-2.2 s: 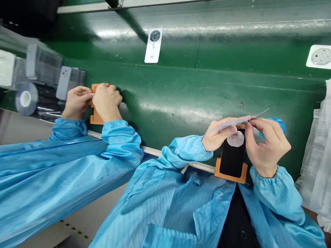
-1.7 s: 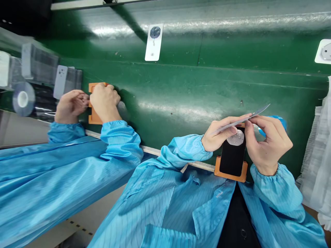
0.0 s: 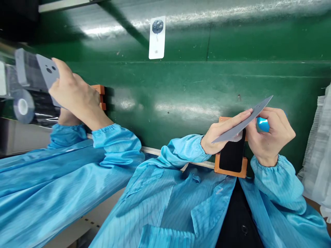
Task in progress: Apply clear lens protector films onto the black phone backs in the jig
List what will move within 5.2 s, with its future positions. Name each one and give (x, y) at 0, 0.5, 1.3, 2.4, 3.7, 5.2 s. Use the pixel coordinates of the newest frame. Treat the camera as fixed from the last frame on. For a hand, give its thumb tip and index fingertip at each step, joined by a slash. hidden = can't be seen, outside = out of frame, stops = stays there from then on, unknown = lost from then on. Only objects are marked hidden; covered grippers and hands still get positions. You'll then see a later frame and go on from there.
white phone back cover: (243, 123) (250, 127) hidden (239, 155) (240, 157) outside
left hand: (238, 134)/(251, 112) (241, 141)/(252, 113) unknown
right hand: (253, 116)/(249, 119) (253, 117)/(249, 120) (281, 141)/(288, 137) (248, 150)/(239, 140) (245, 155)/(237, 144) (283, 145)/(282, 134)

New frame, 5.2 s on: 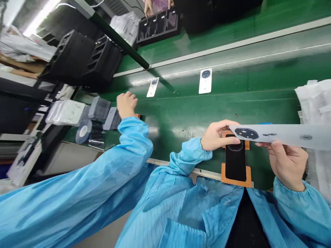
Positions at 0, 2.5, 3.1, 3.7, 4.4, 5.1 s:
white phone back cover: (279, 135) (293, 75) stops
white phone back cover: (205, 81) (212, 120) (210, 113) (216, 117) (248, 128) (244, 130)
left hand: (240, 138)/(241, 128) (206, 107)/(209, 112) (208, 112)/(210, 108) (226, 122)/(222, 122) (241, 138)/(249, 131) unknown

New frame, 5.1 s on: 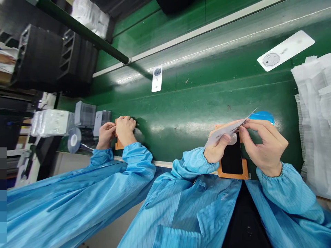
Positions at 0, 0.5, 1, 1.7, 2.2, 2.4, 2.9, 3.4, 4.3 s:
white phone back cover: (230, 130) (238, 131) (201, 115) (232, 153) (232, 152) (231, 152) (231, 151) (231, 151) (270, 135)
round camera lens cover: (232, 139) (232, 139) (232, 139) hidden hidden hidden hidden hidden (228, 132)
right hand: (243, 128)/(241, 127) (246, 126)/(242, 126) (271, 126)/(274, 130) (245, 153)/(234, 146) (242, 150)/(230, 142) (239, 149)/(229, 137) (243, 158)/(232, 142) (243, 159)/(232, 144) (270, 138)/(272, 134)

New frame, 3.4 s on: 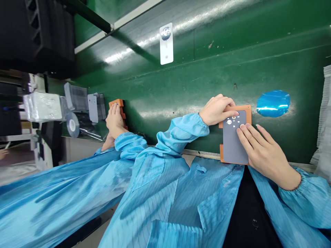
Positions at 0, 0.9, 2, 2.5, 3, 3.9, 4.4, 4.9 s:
white phone back cover: (235, 137) (291, 119) hidden hidden (185, 85) (194, 89) (195, 91) (190, 91)
left hand: (237, 114)/(233, 111) (257, 125)/(259, 117) unknown
right hand: (248, 146)/(237, 130) (287, 123)/(292, 118) unknown

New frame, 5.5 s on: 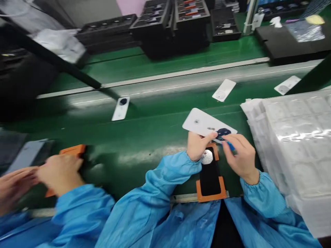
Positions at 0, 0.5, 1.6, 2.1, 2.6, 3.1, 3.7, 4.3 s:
white phone back cover: (209, 127) (217, 135) (180, 139) (208, 174) (211, 173) (210, 172) (210, 172) (208, 167)
left hand: (218, 133)/(212, 131) (217, 138)/(220, 137) (173, 142)/(179, 132) (202, 181)/(209, 167) (199, 172)/(206, 162) (201, 184)/(206, 167) (207, 150)/(204, 148) (200, 153)/(206, 148)
right hand: (224, 142)/(220, 138) (228, 135)/(226, 137) (238, 145)/(242, 151) (218, 170)/(206, 165) (217, 167)/(208, 161) (220, 176)/(210, 163) (219, 177)/(210, 164) (217, 163)/(209, 157)

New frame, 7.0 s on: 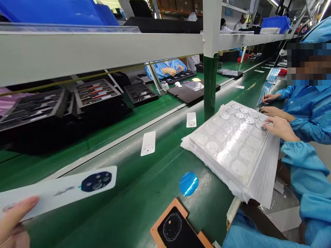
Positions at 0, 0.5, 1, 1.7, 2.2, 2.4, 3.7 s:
white phone back cover: hidden (104, 237) (129, 233) (124, 229) (123, 239) (136, 228) (165, 212)
round camera lens cover: hidden hidden (235, 179) (171, 229) (172, 228) (160, 238) (160, 234)

